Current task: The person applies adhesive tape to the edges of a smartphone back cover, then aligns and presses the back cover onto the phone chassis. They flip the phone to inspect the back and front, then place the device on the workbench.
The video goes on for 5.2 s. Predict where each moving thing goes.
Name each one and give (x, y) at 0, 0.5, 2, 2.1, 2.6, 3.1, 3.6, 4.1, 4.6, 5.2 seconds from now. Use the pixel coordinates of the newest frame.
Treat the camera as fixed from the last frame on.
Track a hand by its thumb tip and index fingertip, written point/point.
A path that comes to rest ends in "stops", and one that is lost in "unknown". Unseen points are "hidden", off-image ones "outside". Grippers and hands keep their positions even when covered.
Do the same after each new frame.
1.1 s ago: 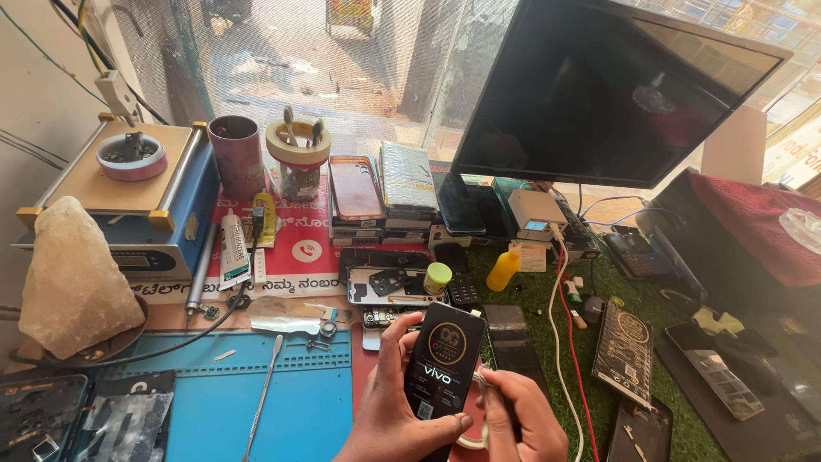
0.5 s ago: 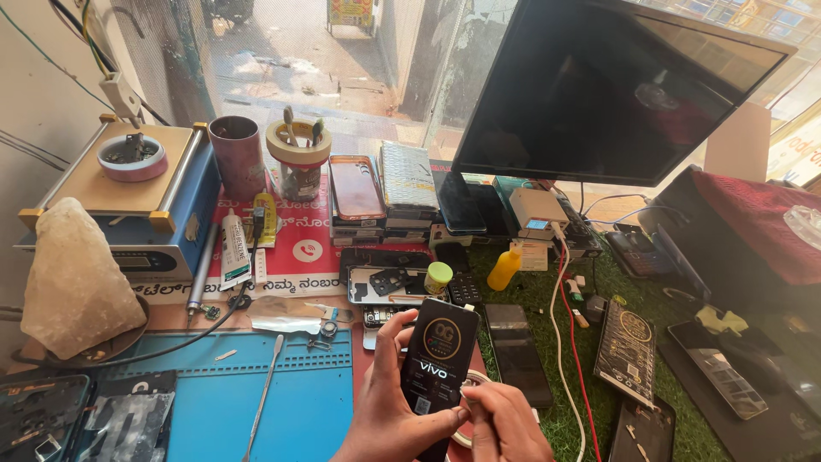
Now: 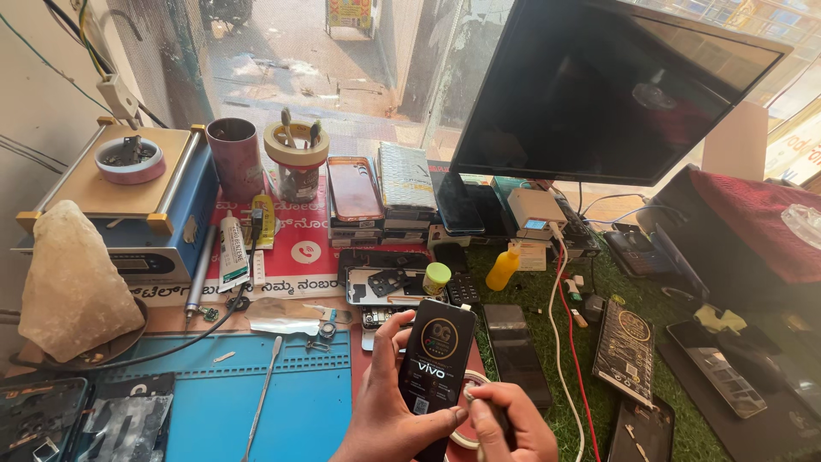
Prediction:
black Vivo smartphone with open back: (436, 364) (436, 362) (449, 371) (449, 371) (446, 369) (446, 371) (445, 371) (446, 370) (438, 386) (450, 403)
left hand: (463, 408)/(412, 311) (460, 409)/(417, 312) (470, 428)/(429, 316) (472, 427)/(428, 315) (467, 422)/(424, 315) (469, 422)/(423, 313) (468, 423)/(420, 312) (470, 425)/(422, 311) (419, 403)/(442, 326) (407, 423)/(452, 353)
right hand: (483, 406)/(477, 398) (472, 383)/(474, 372) (489, 388)/(482, 382) (486, 391)/(483, 382) (473, 405)/(478, 376) (483, 392)/(479, 378) (481, 397)/(478, 377) (482, 408)/(478, 382) (489, 410)/(493, 397) (490, 390)/(507, 343)

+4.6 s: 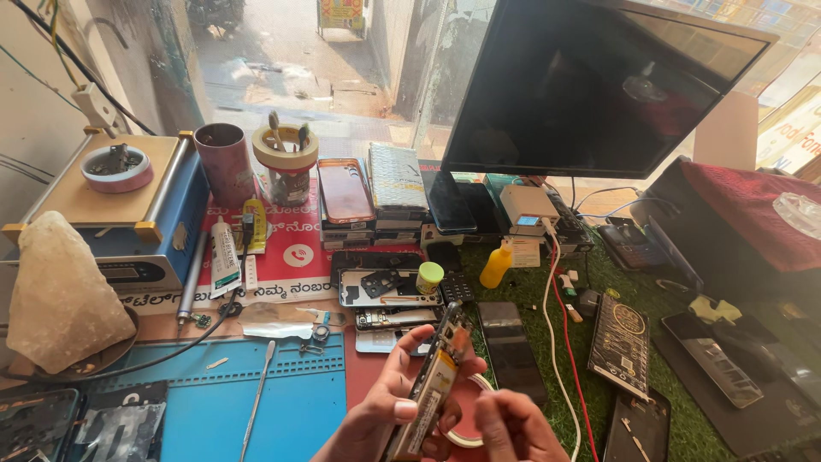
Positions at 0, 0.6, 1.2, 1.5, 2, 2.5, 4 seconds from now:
black Vivo smartphone with open back: (430, 389) (444, 406) (462, 410) (464, 412) (464, 412) (467, 411) (468, 401)
left hand: (410, 406)/(434, 328) (398, 426)/(445, 355) (419, 445)/(452, 355) (421, 446)/(455, 354) (421, 446)/(453, 355) (422, 446)/(453, 357) (452, 451)/(440, 340)
right hand: (485, 411)/(490, 398) (484, 391)/(501, 344) (485, 401)/(505, 346) (487, 401)/(507, 345) (485, 402)/(508, 346) (484, 403)/(510, 346) (498, 397)/(510, 361)

